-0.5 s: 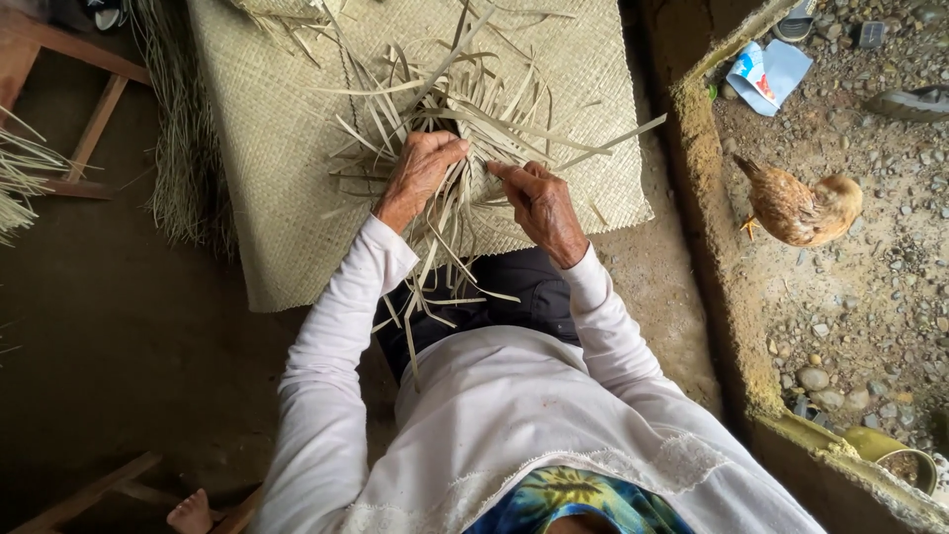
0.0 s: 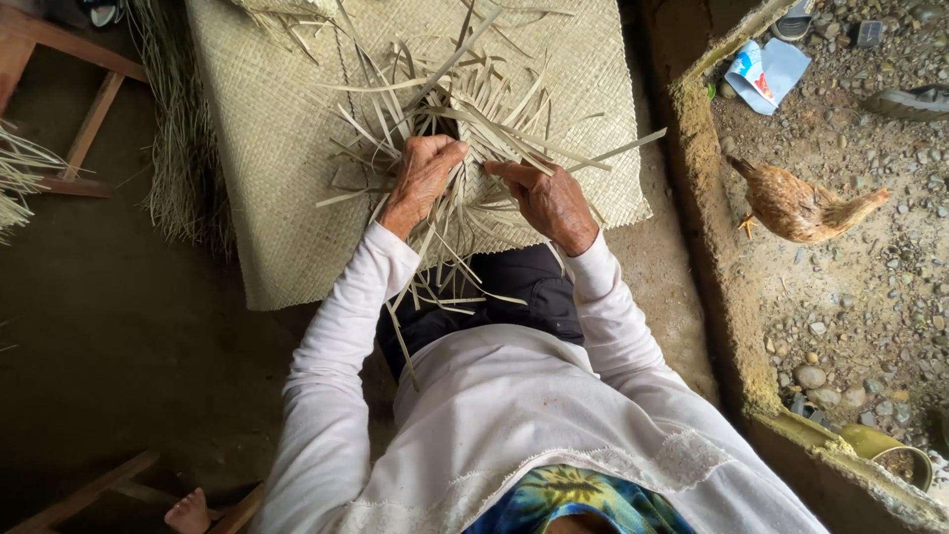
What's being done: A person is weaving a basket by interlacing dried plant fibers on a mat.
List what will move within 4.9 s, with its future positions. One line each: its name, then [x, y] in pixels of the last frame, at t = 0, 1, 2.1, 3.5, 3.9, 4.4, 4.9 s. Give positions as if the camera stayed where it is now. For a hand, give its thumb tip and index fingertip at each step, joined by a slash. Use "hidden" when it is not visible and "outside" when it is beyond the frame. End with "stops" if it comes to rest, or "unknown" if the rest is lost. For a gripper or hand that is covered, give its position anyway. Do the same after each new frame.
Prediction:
partly woven basket with loose fiber strips: [452, 133] [455, 144] [464, 145] stops
left hand: [463, 145]/[462, 158] [468, 154]/[467, 169] [471, 162]/[481, 168] [452, 184]/[459, 177] [447, 167]/[451, 165] [456, 172]/[461, 172] [462, 173]/[468, 171]
right hand: [509, 179]/[491, 178] [500, 182]/[483, 170] [494, 173]/[497, 171] [512, 172]/[511, 168] [508, 177]/[506, 176] [499, 181]/[508, 184] [497, 184]/[502, 182]

